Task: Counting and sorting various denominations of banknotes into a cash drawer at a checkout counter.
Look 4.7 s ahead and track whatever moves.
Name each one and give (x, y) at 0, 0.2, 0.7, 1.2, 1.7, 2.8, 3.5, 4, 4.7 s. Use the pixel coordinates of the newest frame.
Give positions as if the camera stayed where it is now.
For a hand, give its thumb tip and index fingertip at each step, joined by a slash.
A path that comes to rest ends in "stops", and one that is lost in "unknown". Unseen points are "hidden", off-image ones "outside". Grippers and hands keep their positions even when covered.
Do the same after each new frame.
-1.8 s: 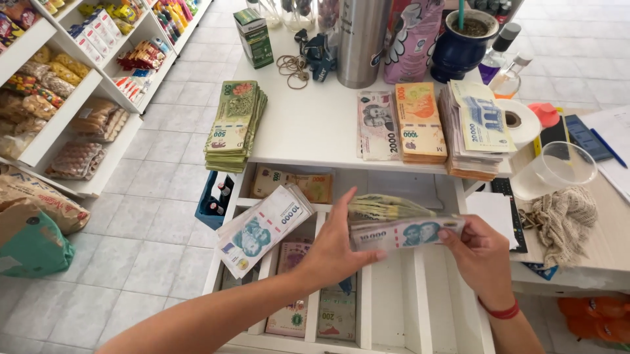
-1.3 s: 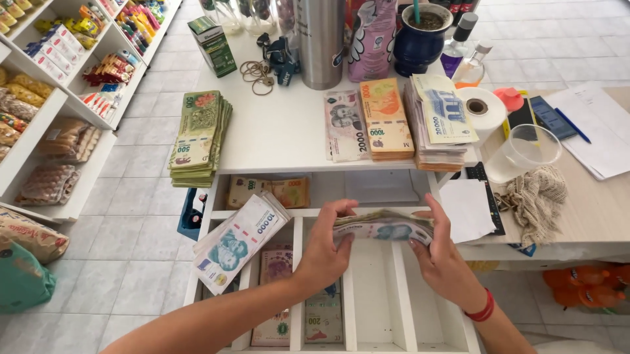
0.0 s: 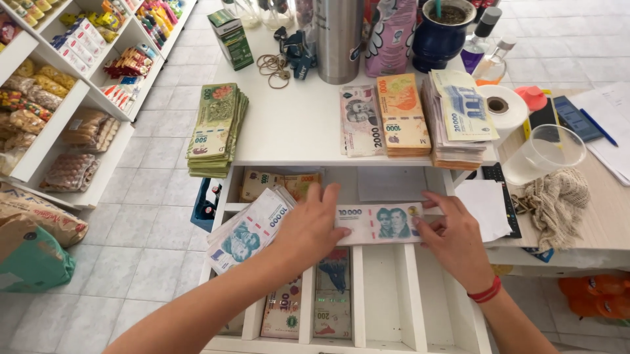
thin stack of 10,000-peso banknotes: (379, 223) (406, 230) stops
thick stack of 10,000-peso banknotes: (250, 231) (265, 219) (262, 214) (288, 224) (299, 236) (321, 234) (314, 225) (311, 225) (306, 225)
left hand: (343, 230)/(334, 191) (289, 240)/(266, 192) (273, 243)/(248, 206) (292, 241)/(272, 208) (288, 234)/(285, 217) (337, 265)/(301, 220) (323, 242)/(329, 221) (327, 249)/(326, 221) (322, 248)/(318, 218)
right hand: (418, 221)/(425, 194) (442, 221)/(454, 194) (383, 252)/(373, 230) (330, 239)/(325, 224) (327, 237)/(341, 245) (331, 239)/(334, 217) (342, 219)/(355, 210) (355, 213)/(366, 211) (361, 217)/(366, 190)

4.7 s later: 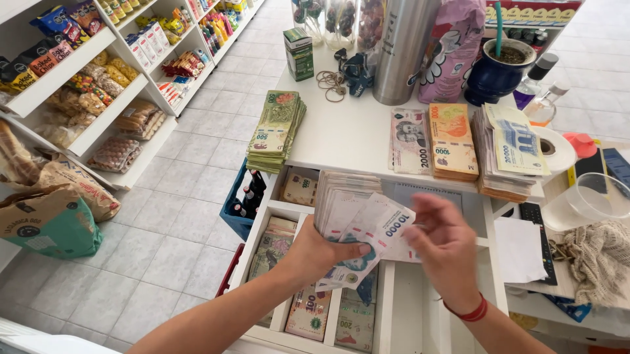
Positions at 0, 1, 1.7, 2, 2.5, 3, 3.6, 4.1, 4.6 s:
thick stack of 10,000-peso banknotes: (352, 226) (339, 220) (336, 218) (338, 215) (337, 218) (335, 218) (333, 218) (336, 219) (339, 218)
left hand: (370, 248)/(364, 221) (357, 232)/(344, 212) (357, 231)/(355, 213) (352, 219)/(358, 211) (362, 234)/(357, 208) (362, 230)/(359, 204) (348, 220)/(346, 205) (365, 238)/(360, 205) (362, 235)/(364, 205)
right hand: (409, 226)/(415, 202) (392, 228)/(385, 224) (383, 234)/(377, 228) (398, 224)/(389, 215) (386, 236)/(375, 223) (386, 237)/(376, 228) (407, 227)/(395, 211) (387, 236)/(373, 229) (392, 234)/(377, 225)

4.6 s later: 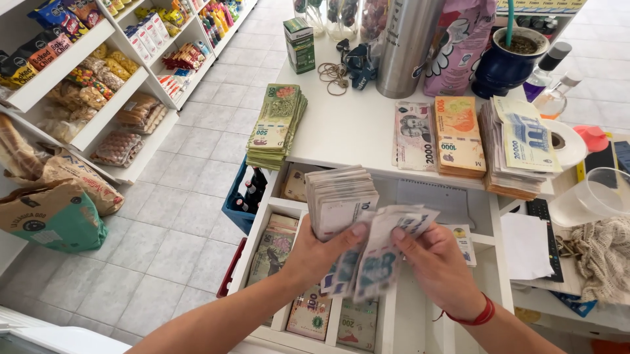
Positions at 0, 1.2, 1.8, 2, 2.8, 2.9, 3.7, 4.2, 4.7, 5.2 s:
thin stack of 10,000-peso banknotes: (459, 242) (413, 239) (427, 237) (423, 241) (444, 253) (442, 253) (434, 254) (438, 275) (423, 252) (403, 253)
thick stack of 10,000-peso banknotes: (342, 216) (344, 229) (392, 215) (379, 214) (399, 237) (399, 233) (393, 215) (402, 230) (368, 208) (350, 225)
left hand: (365, 234)/(368, 203) (354, 222)/(361, 231) (392, 242)/(393, 218) (390, 239)/(389, 219) (412, 264)/(416, 228) (412, 260)/(414, 230) (405, 232)/(407, 224) (414, 263)/(427, 237) (394, 217)/(380, 210) (378, 218)/(355, 215)
right hand: (397, 232)/(381, 222) (415, 261)/(410, 221) (406, 244)/(418, 228) (440, 251)/(447, 236) (436, 261)/(432, 247) (434, 260)/(428, 242) (455, 259)/(441, 235) (484, 273)/(489, 283) (453, 252)/(445, 236) (421, 227)/(404, 220)

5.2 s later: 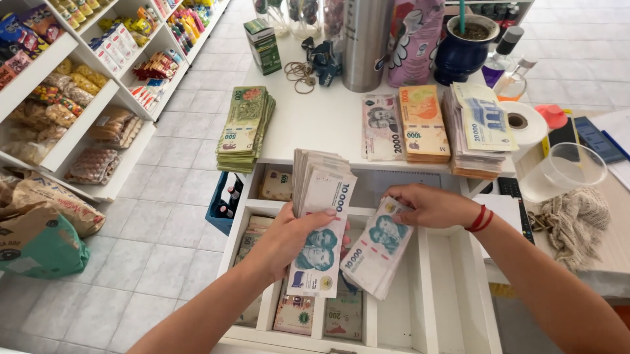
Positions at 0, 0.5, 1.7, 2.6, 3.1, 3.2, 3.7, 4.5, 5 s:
thin stack of 10,000-peso banknotes: (379, 246) (375, 236) (372, 260) (372, 260) (372, 260) (372, 260) (370, 249) (368, 234) (377, 247)
thick stack of 10,000-peso banknotes: (320, 224) (321, 223) (324, 222) (313, 213) (317, 214) (311, 216) (327, 228) (283, 220) (273, 219)
left hand: (344, 215)/(326, 213) (357, 221)/(327, 213) (361, 236)/(354, 205) (333, 213)/(332, 200) (353, 231)/(348, 206) (343, 215)/(332, 203) (357, 252)/(353, 222) (296, 219)/(292, 227) (289, 221)/(264, 189)
right hand: (394, 219)/(377, 214) (382, 214)/(379, 195) (362, 230)/(378, 226) (393, 208)/(386, 193) (384, 218)/(377, 214) (404, 219)/(409, 212) (374, 295)/(372, 257) (377, 219)/(394, 187) (382, 228)/(378, 220)

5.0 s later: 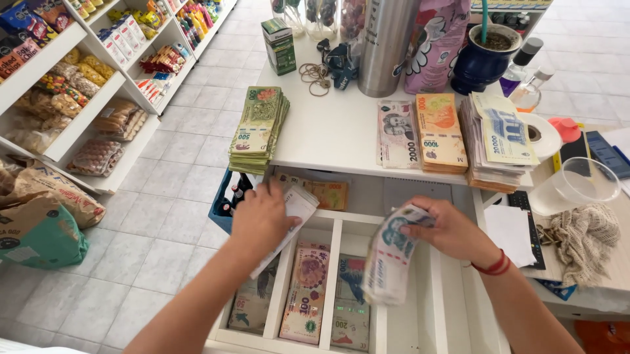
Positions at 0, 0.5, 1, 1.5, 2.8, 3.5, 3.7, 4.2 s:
thin stack of 10,000-peso banknotes: (394, 252) (437, 227) (435, 219) (435, 226) (409, 260) stops
thick stack of 10,000-peso banknotes: (285, 218) (277, 227) (277, 227) (277, 227) (321, 208) (356, 231) (356, 226) (351, 219)
left hand: (301, 221)/(276, 187) (385, 224)/(400, 211) (386, 224)/(404, 198) (384, 232)/(386, 209) (329, 234)/(304, 208) (359, 243)/(374, 233) (362, 234)/(374, 229) (367, 237)/(364, 216)
right hand: (397, 232)/(392, 224) (448, 236)/(454, 224) (447, 235)/(457, 192) (446, 223)/(443, 197) (381, 254)/(374, 222) (382, 216)/(383, 209) (382, 215)/(387, 205) (376, 224)/(373, 210)

